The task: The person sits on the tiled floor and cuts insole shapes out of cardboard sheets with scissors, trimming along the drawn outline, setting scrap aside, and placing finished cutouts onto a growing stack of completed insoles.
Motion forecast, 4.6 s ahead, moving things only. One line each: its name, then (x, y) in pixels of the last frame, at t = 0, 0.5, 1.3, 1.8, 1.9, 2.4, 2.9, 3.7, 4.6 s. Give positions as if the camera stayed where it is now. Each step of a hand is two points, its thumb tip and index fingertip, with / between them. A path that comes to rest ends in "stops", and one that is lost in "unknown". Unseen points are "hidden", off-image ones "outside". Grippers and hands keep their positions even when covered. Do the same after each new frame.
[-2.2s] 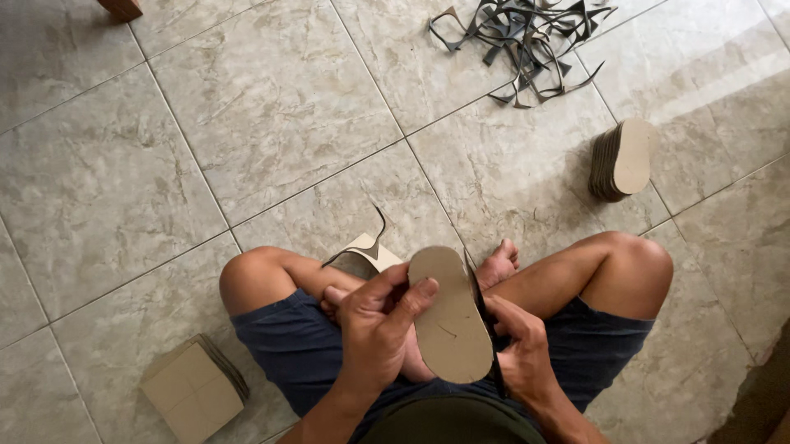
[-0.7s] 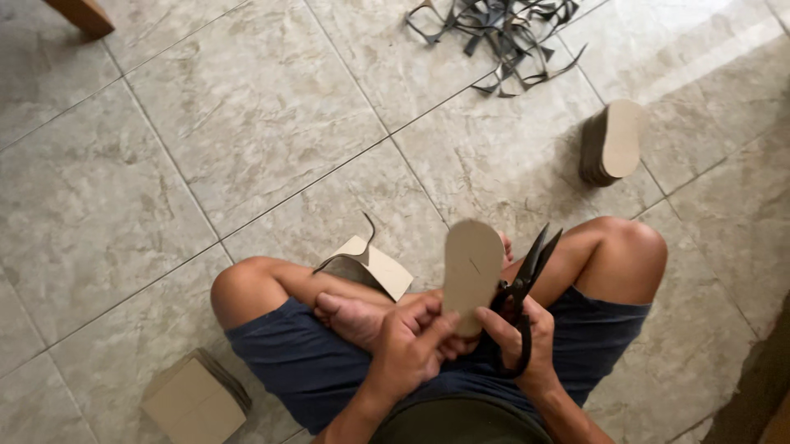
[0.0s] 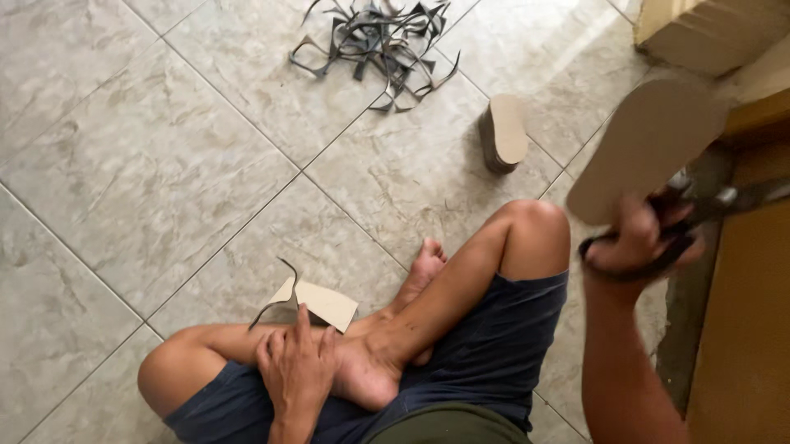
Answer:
black scissors: (679, 220) (497, 237) (428, 279) (429, 321) (432, 323) (421, 351) (419, 348) (417, 348) (411, 353)
cut cardboard insole: (644, 150) (503, 125) stops
cardboard piece with one insole outline: (318, 303) (318, 295) (362, 294) (322, 343) (336, 346) (341, 379) (344, 383) (341, 402) (320, 427)
left hand: (332, 329)/(305, 301) (333, 304)/(308, 296) (352, 319)/(327, 297) (293, 308)/(309, 296) (303, 314)/(319, 299) (326, 332)/(341, 345) (328, 335)/(340, 358) (331, 344)/(349, 360) (333, 352)/(343, 373)
right hand: (650, 185)/(648, 184) (492, 227)/(497, 222) (412, 303)/(412, 305) (421, 346)/(430, 357) (416, 355)/(412, 334) (385, 367)/(374, 332) (390, 375)/(390, 347) (401, 371)/(395, 353) (398, 383)/(391, 368)

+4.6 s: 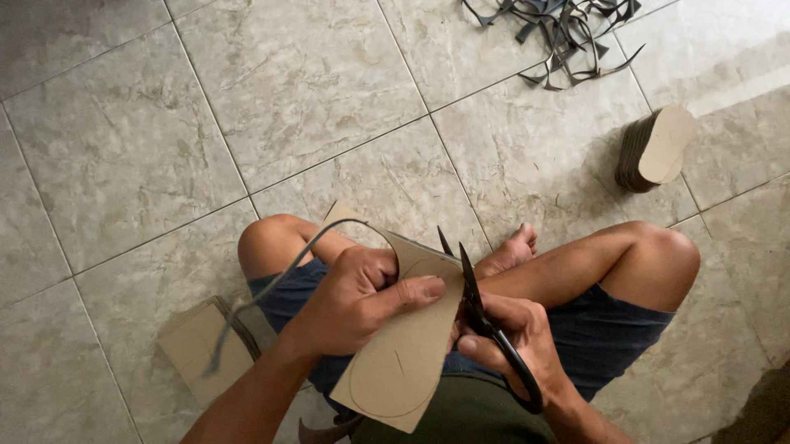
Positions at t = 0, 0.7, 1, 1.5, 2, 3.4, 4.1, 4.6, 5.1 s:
black scissors: (484, 323) (483, 324) (483, 308) (485, 318) (484, 318) (485, 334) (496, 348) (507, 349) (502, 341)
cardboard piece with one insole outline: (405, 345) (370, 316) (372, 275) (371, 284) (372, 271) (397, 247) (420, 277) (436, 298) (447, 313)
left hand: (433, 288)/(430, 311) (409, 258)/(412, 275) (433, 270)/(441, 258) (419, 272)/(429, 288) (424, 279)/(423, 296) (400, 258)/(406, 275) (423, 284)/(427, 311) (424, 280)/(433, 306) (431, 292)/(440, 314)
right hand: (465, 344)/(456, 328) (466, 346)/(459, 331) (465, 329)/(455, 304) (473, 342)/(455, 312) (482, 343)/(465, 325) (476, 358)/(457, 303) (464, 347)/(459, 323) (473, 349)/(469, 327) (473, 343)/(467, 330)

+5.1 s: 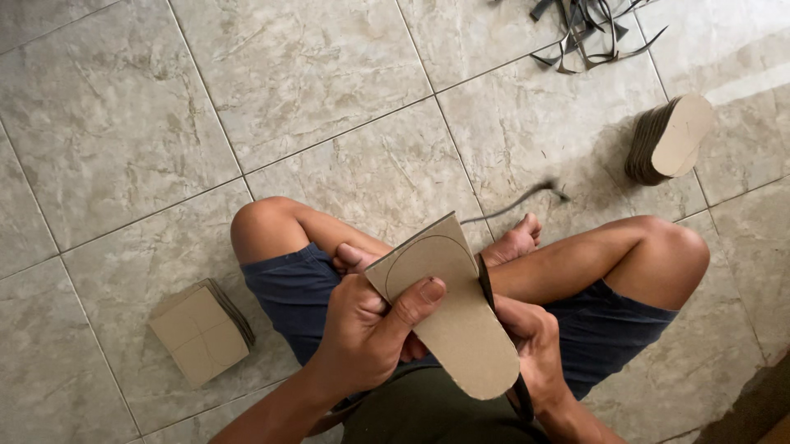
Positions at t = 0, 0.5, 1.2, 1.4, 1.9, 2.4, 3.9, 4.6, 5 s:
black scissors: (504, 335) (495, 336) (489, 334) (494, 333) (489, 329) (486, 317) (484, 324) (481, 327) (483, 332)
cardboard piece with one insole outline: (449, 308) (442, 321) (430, 346) (433, 352) (410, 351) (389, 287) (379, 281) (383, 285) (380, 278)
left hand: (434, 286)/(442, 309) (430, 288)/(436, 310) (428, 306)/(441, 312) (433, 318)/(441, 329) (424, 315)/(443, 311) (424, 277)/(432, 267) (415, 286)/(427, 295) (418, 301)/(427, 299) (407, 299)/(414, 302)
right hand: (474, 338)/(467, 323) (470, 342)/(477, 333) (457, 348)/(470, 339) (472, 352)/(465, 317) (464, 359)/(474, 343) (468, 340)/(448, 306) (485, 360)/(477, 342) (491, 370)/(482, 349) (482, 379)/(479, 352)

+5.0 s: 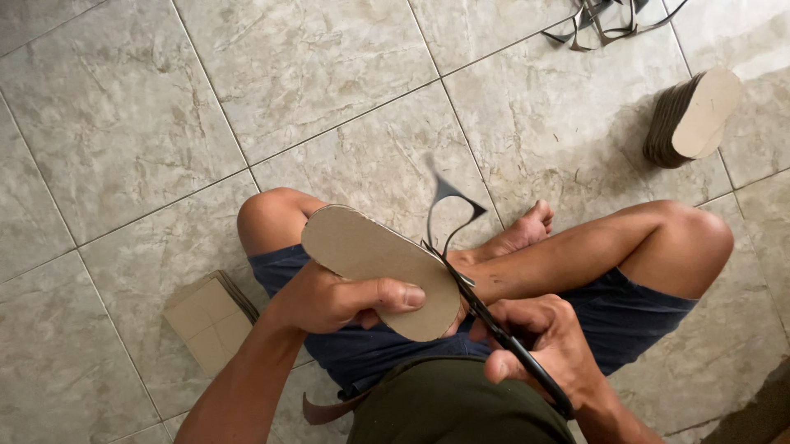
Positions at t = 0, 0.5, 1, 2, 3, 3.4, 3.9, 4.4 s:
black scissors: (491, 323) (494, 323) (524, 274) (522, 270) (746, 201) (622, 221) (598, 193) (619, 204)
cardboard piece with one insole outline: (381, 270) (382, 268) (466, 265) (445, 248) (725, 125) (707, 122) stops
left hand: (410, 290)/(418, 294) (405, 291)/(424, 293) (443, 253)/(426, 193) (427, 245)/(439, 230) (458, 246)/(462, 210) (468, 198)/(452, 200) (484, 186)/(462, 177) (561, 106)/(552, 83)
right hand: (489, 371)/(487, 343) (487, 372)/(504, 352) (482, 299)/(489, 291) (500, 276)/(494, 280) (746, 178)/(722, 196) (619, 196)/(628, 195) (589, 182)/(612, 195) (598, 186)/(630, 193)

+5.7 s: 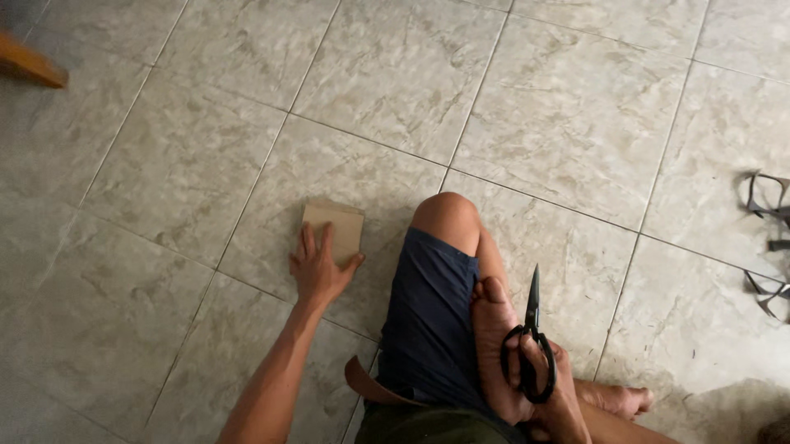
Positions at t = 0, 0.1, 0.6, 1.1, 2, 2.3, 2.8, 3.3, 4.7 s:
black scissors: (530, 335) (531, 335) (518, 368) (557, 425) stops
stack of cardboard insoles: outside outside outside outside (707, 340) (673, 262) (707, 280) (696, 274) outside
left hand: (373, 247)/(331, 204) (374, 246)/(331, 201) (375, 239)/(339, 202) (535, 346)/(550, 319) (554, 337)/(559, 309) (641, 296)/(650, 239) (721, 322)/(773, 246) (724, 298)/(733, 212) (546, 322)/(563, 301)
right hand: (522, 324)/(502, 337) (522, 324)/(502, 333) (500, 368)/(505, 364) outside (684, 332)/outside (643, 264)/(769, 224) (676, 253)/outside (679, 260)/outside outside

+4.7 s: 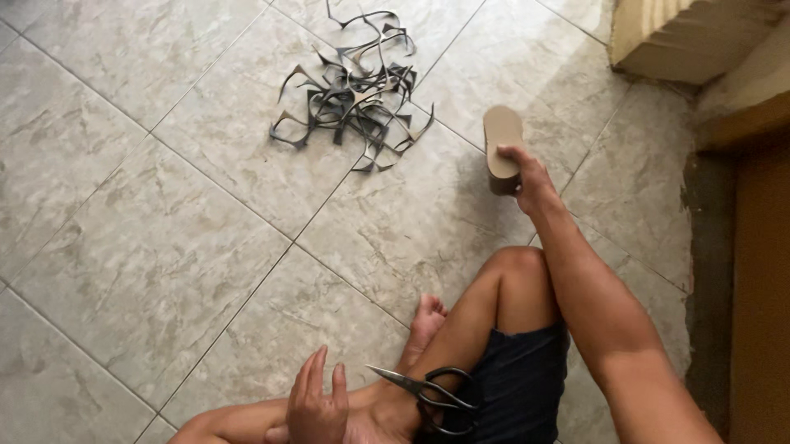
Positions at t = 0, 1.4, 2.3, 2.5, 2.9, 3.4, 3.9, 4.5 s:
black scissors: (426, 392) (445, 369) (363, 424) (375, 398) (376, 379) (442, 305) (402, 389) (385, 416)
stack of cardboard insoles: (502, 150) (522, 165) stops
square cardboard sheet with two outlines: outside outside outside outside (253, 424) (394, 359) (226, 358) (267, 350)
left hand: (340, 357)/(323, 335) (334, 364)/(324, 347) outside outside (253, 439)/(215, 387) (334, 390)/(365, 380) (279, 390)/(296, 374) (295, 414)/(320, 419)
right hand: (492, 131)/(487, 138) (462, 388)/(455, 357) (358, 427)/(368, 438) (365, 392)/(377, 414) (376, 398)/(367, 393) (430, 329)/(429, 334) (406, 401)/(398, 399) outside/(371, 403)

